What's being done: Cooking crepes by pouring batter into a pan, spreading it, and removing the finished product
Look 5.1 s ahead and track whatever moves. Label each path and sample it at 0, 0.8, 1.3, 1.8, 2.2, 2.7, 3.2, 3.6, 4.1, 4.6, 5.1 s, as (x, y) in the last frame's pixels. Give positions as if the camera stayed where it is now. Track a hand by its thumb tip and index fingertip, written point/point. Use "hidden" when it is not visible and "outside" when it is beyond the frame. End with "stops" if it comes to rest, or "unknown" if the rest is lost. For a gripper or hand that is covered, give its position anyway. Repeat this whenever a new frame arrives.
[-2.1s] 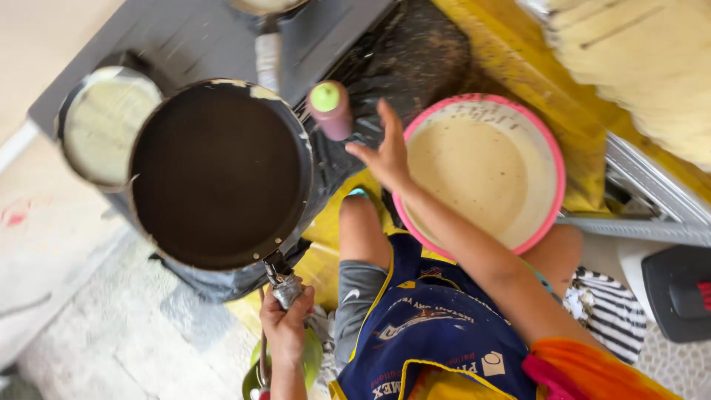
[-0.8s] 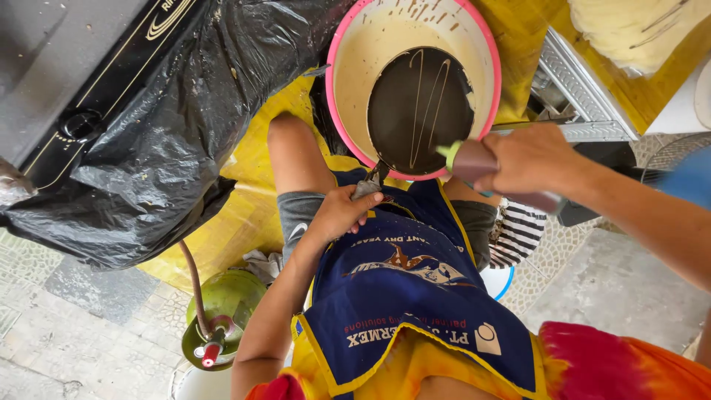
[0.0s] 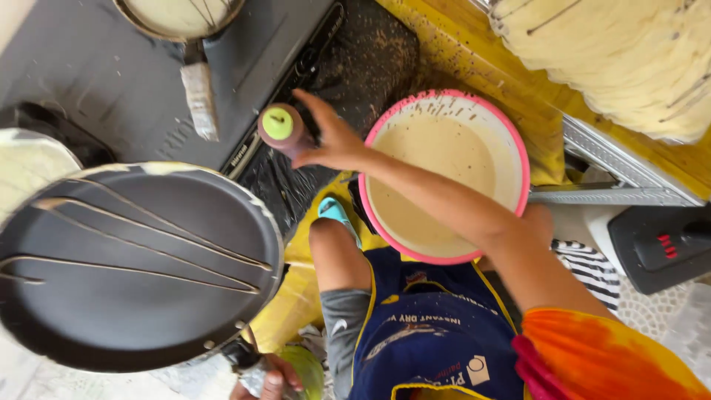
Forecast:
small black crepe pan with wrapped handle: (139, 267) (385, 117) (607, 281) (621, 301) (644, 293) (642, 285) (376, 179) (355, 190) (394, 186) (422, 185) (410, 168)
squeeze bottle of chocolate sauce with green cap: (287, 131) (273, 133) stops
ladle with green handle: (495, 259) (495, 259) (495, 259) (495, 259) (495, 259) (495, 259) (495, 259) (495, 259) (490, 232) (529, 232) (496, 199)
green plastic spatula: hidden hidden (611, 319) (634, 341) (623, 330) (623, 333) (495, 76) hidden hidden hidden hidden
left hand: (275, 373)/(293, 381) (388, 236)/(385, 254) (546, 315)/(518, 317) (559, 324)/(539, 328) (578, 324)/(556, 329) (554, 311)/(540, 322) (385, 308)/(382, 294) (370, 299)/(364, 320) (377, 273)/(365, 287) (375, 245)/(348, 252) (380, 226)/(377, 244)
right hand: (292, 167)/(297, 91) (526, 42)/(523, 13) (603, 346)/(616, 332) (614, 375)/(620, 368) (607, 370)/(616, 361) (599, 355)/(610, 347) (504, 139)/(506, 100) (456, 37)/(461, 37) (511, 238)/(511, 246) (589, 252)/(582, 239) (556, 236)/(549, 214)

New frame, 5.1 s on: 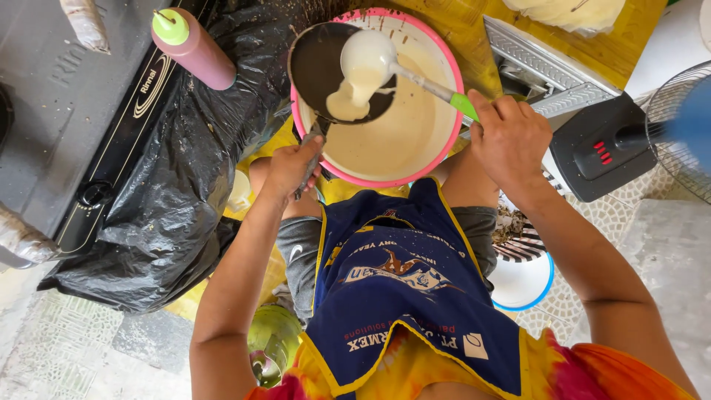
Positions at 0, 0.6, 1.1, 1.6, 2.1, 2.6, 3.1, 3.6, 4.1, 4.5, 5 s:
small black crepe pan with wrapped handle: (341, 73) (342, 56) (395, 103) (397, 90) (381, 90) (376, 104) (385, 97) (374, 97) (388, 100) (373, 88) (264, 90)
small black crepe pan with wrapped handle: (24, 237) (24, 237) (24, 237) (24, 237) (24, 237) (24, 237) (24, 237) (24, 237) (24, 237) (24, 237) outside
ladle with green handle: (417, 80) (405, 90) (424, 85) (449, 95) (464, 101) (431, 146) (421, 162) (443, 168) stops
left hand: (319, 138)/(321, 159) (352, 153)/(359, 167) (368, 160)/(361, 179) (364, 168)/(361, 185) (357, 166)/(353, 183) (330, 164)/(307, 174) (334, 167)/(311, 168) (332, 175)/(310, 167) (330, 178)/(310, 184) (353, 172)/(344, 184) (288, 218)/(295, 224)
right hand: (483, 120)/(472, 95) (478, 134)/(465, 109) (466, 133)/(471, 111) (495, 145)/(500, 123) (508, 156)/(516, 133) (456, 170)/(450, 158) (432, 177)/(431, 168) (439, 60)/(446, 36) (543, 133)/(549, 126) (415, 137)/(412, 130) outside

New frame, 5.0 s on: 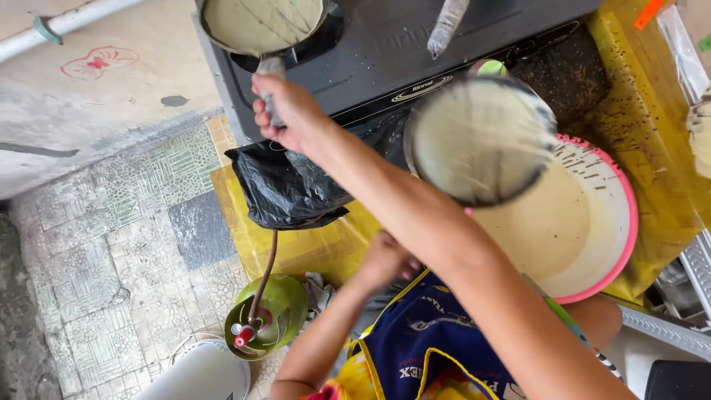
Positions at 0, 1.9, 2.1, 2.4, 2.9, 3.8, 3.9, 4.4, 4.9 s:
small black crepe pan with wrapped handle: (481, 140) (263, 8) stops
small black crepe pan with wrapped handle: (263, 16) outside outside outside (406, 90) (549, 213) (549, 214) (528, 178) (381, 84)
squeeze bottle of chocolate sauce with green cap: (489, 69) (489, 69) (489, 69) (489, 69) (489, 69) (588, 278) (594, 275) (609, 266) (491, 84)
right hand: (250, 75)/(252, 90) outside outside outside (458, 143)/(476, 140) (554, 275)/(585, 251) (560, 277)/(596, 261) (568, 255)/(597, 237) (461, 101)/(514, 69)

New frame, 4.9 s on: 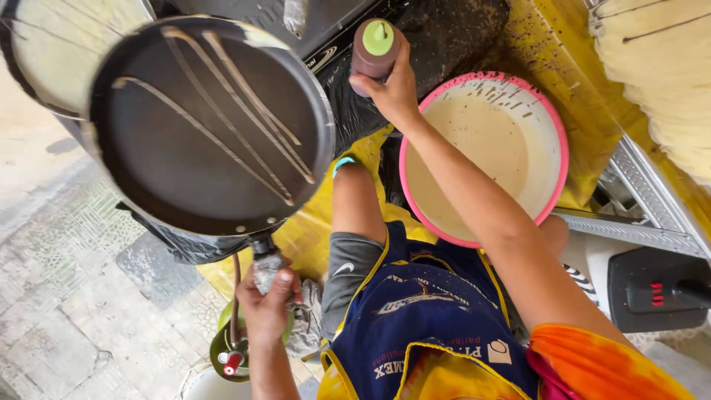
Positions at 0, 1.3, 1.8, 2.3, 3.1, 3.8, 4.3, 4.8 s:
small black crepe pan with wrapped handle: (211, 126) (585, 225) (482, 149) (466, 149) (470, 121) (524, 149) (539, 182) (554, 181)
ladle with green handle: hidden hidden (512, 232) (574, 224) (580, 160) (559, 196) (587, 192) (605, 187)
left hand: (289, 272)/(290, 264) (467, 299)/(452, 300) (413, 233)/(396, 235) (400, 214)/(378, 211) (417, 177)/(412, 197) (465, 193)/(459, 212) (470, 230)/(453, 236) (476, 233)/(461, 240)
right hand: (352, 81)/(398, 28) (569, 322)/(582, 327) (514, 243)/(524, 231) (619, 253)/(621, 253) (617, 230)/(626, 203) (602, 259)/(603, 237) (597, 260)/(613, 238) (610, 264)/(632, 242)

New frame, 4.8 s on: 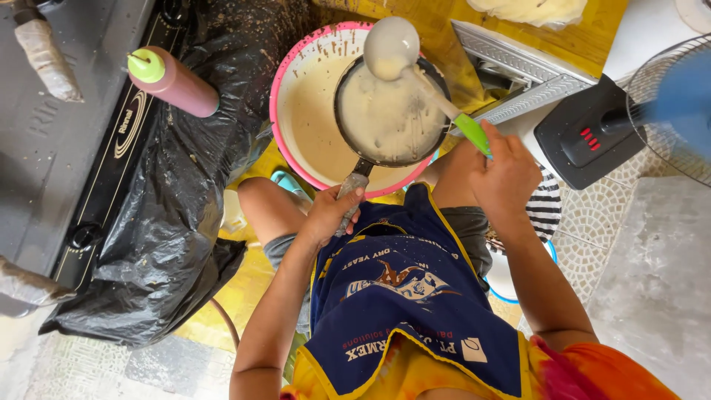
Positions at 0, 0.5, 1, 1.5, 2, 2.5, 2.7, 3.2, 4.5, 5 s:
small black crepe pan with wrapped handle: (392, 109) (362, 114) (354, 115) (344, 99) (263, 22) outside outside (53, 51) stops
small black crepe pan with wrapped handle: (49, 60) (49, 60) (49, 60) (49, 60) outside outside outside outside (122, 142) (162, 161)
squeeze bottle of chocolate sauce with green cap: (173, 82) (173, 82) (173, 82) (173, 82) (173, 82) (173, 82) (173, 82) (173, 82) (173, 82) (172, 41)
ladle with green handle: (431, 91) (418, 150) (404, 172) (407, 175) (410, 178) stops
left hand: (363, 188)/(360, 200) (308, 192)/(292, 191) (307, 184)/(297, 185) (313, 192)/(309, 197) (255, 148)/(258, 168) (37, 21)/(70, 40) (30, 16)/(75, 29) (198, 178)/(221, 221) (246, 246)/(238, 241) (244, 259)/(248, 275)
right hand: (484, 151)/(485, 124) (457, 174)/(456, 156) (424, 188)/(424, 175) (273, 198)/(254, 184) outside (379, 5)/outside (462, 93)/(426, 78) (567, 78)/(588, 66) (260, 163)/(268, 176) (177, 68)/(185, 24)

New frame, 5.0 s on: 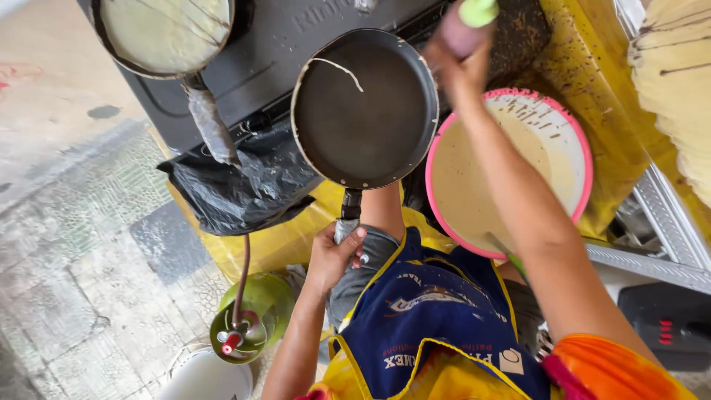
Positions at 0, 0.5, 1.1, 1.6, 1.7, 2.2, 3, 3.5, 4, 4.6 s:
small black crepe pan with wrapped handle: (364, 108) (503, 190) (498, 172) (282, 107) (316, 111) (477, 169) (529, 159) (506, 142) (551, 156) (558, 184)
squeeze bottle of chocolate sauce with green cap: (464, 29) (566, 187) (598, 214) (411, 54) (415, 52) (454, 71) stops
ladle with green handle: (509, 256) (509, 256) (509, 256) (520, 250) (522, 248) (533, 242) (594, 209) (625, 165) (588, 202) (642, 201)
left hand: (364, 231)/(355, 245) (451, 257)/(434, 266) (447, 250)/(432, 259) (332, 248)/(325, 265) (343, 251)/(337, 263) (417, 237)/(401, 247) (460, 191)/(445, 208) (438, 197)/(436, 219) (485, 203)/(473, 223) (474, 237)/(459, 242)
right hand: (430, 45)/(469, 19) (532, 212)/(565, 180) (563, 207)/(599, 183) (387, 76)/(425, 32) (394, 82)/(434, 39) (544, 252)/(549, 247) (625, 274)/(624, 245) (632, 239)/(643, 209) (601, 264)/(610, 239) (624, 268)/(644, 247)

